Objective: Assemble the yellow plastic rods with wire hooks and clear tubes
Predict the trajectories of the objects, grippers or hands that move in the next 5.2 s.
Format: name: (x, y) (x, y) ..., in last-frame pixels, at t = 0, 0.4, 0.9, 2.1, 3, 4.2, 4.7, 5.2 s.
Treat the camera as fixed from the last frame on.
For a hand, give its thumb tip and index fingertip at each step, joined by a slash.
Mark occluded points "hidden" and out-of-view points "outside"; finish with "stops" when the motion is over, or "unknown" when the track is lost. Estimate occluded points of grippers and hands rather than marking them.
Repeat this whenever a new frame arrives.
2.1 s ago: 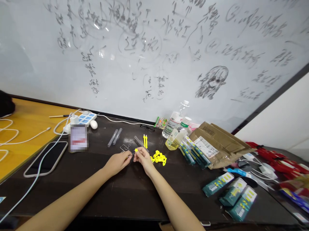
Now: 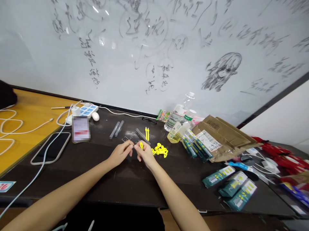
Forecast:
long yellow rod with wire hook: hidden hidden (119, 161) hidden hidden hidden hidden (117, 152)
short yellow plastic rod: (141, 146) (139, 148) (139, 145) (134, 149) hidden (135, 146) (134, 147) (134, 149)
left hand: (132, 146)/(134, 148) (132, 147)/(133, 148) (132, 146)/(130, 147) (132, 149)/(132, 151) (132, 147)/(131, 150) (130, 147)/(130, 150) (131, 148)/(130, 151) (129, 150)/(129, 153)

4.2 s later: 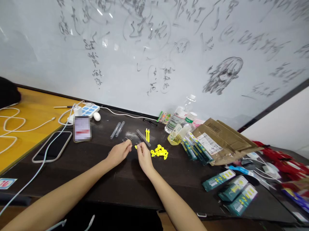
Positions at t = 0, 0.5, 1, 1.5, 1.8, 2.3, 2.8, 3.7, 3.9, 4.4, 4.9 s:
long yellow rod with wire hook: hidden hidden (117, 152) (119, 156) (121, 159) (120, 162) (119, 163) (120, 161) (120, 161) (121, 159) (120, 161)

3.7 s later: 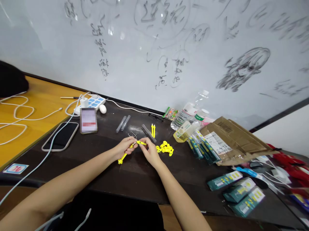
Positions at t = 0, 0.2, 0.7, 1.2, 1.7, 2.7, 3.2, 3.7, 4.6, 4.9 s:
clear plastic tube: (149, 133) (149, 133) (149, 133) (149, 133) (149, 133) (149, 133) (149, 132) (160, 130) (156, 133) (155, 132)
left hand: (138, 140)/(135, 142) (138, 141)/(135, 142) (141, 139)/(137, 142) (140, 141)/(135, 144) (141, 142)/(135, 144) (141, 141)/(140, 146) (140, 141)/(139, 145) (141, 142)/(140, 145) (141, 142)/(138, 145) (139, 144)/(139, 142)
right hand: (141, 145)/(139, 143) (140, 146)/(140, 144) (141, 145)/(143, 144) (139, 148)/(141, 145) (139, 147)/(141, 146) (146, 142)/(144, 136) (153, 140)/(153, 138) (156, 134)/(158, 133) (144, 142)/(144, 137) (143, 143)/(143, 138)

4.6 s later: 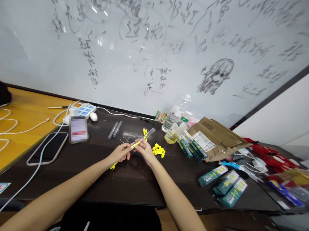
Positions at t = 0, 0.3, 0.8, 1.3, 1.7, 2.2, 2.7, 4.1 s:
long yellow rod with wire hook: (119, 160) (121, 158) (126, 154) (125, 156) (132, 150) (138, 144) stops
short yellow plastic rod: (136, 144) (136, 144) (141, 142) (141, 142) (146, 138) (154, 136) (157, 136) (153, 134)
clear plastic tube: (146, 136) (145, 135) (148, 137) (147, 138) (152, 135) (160, 135) (162, 134) (149, 137)
left hand: (133, 147)/(131, 150) (131, 149)/(131, 147) (132, 149)/(131, 137) (134, 149)/(134, 141) (131, 149)/(132, 146) (131, 148)/(133, 152) (132, 150)/(133, 149) (132, 149)/(133, 148)
right hand: (136, 146)/(136, 141) (135, 147)/(135, 142) (136, 146)/(137, 143) (135, 148)/(136, 144) (141, 142)/(143, 140) (148, 137)/(150, 137) (150, 137)/(152, 137) (139, 144)/(138, 142)

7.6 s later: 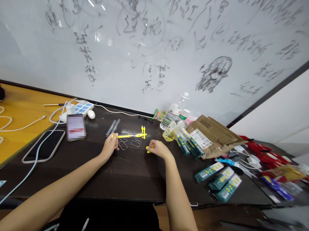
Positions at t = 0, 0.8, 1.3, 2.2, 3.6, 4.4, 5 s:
small yellow plastic cap: (148, 148) (148, 135) (146, 138) hidden (148, 135) (146, 136) (145, 136)
right hand: (149, 149)/(151, 149) (148, 136)/(151, 135) (146, 139)/(148, 138) (153, 134)/(152, 135) (149, 135)/(148, 132) (148, 134)/(145, 133) (147, 135)/(146, 136)

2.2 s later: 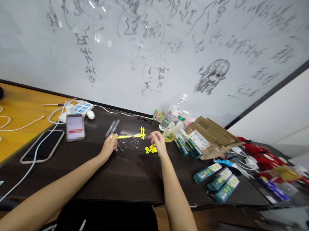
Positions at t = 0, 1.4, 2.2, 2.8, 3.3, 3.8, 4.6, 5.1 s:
long yellow rod with wire hook: (122, 137) (122, 138) (123, 137) (124, 138) (125, 140) stops
short yellow plastic rod: (139, 135) (139, 137) (140, 137) (140, 137) (142, 137) stops
clear plastic tube: (133, 136) (134, 137) (134, 137) (135, 138) (137, 138) stops
left hand: (118, 134)/(116, 140) (118, 135)/(116, 140) (119, 135)/(117, 141) (122, 136)/(118, 142) (126, 140)/(123, 142) stops
right hand: (152, 135)/(152, 136) (149, 136)/(147, 133) (148, 135)/(144, 134) (146, 135)/(145, 136) (149, 134)/(150, 136) (149, 134)/(150, 137) (153, 133)/(152, 136) (154, 144)/(153, 144)

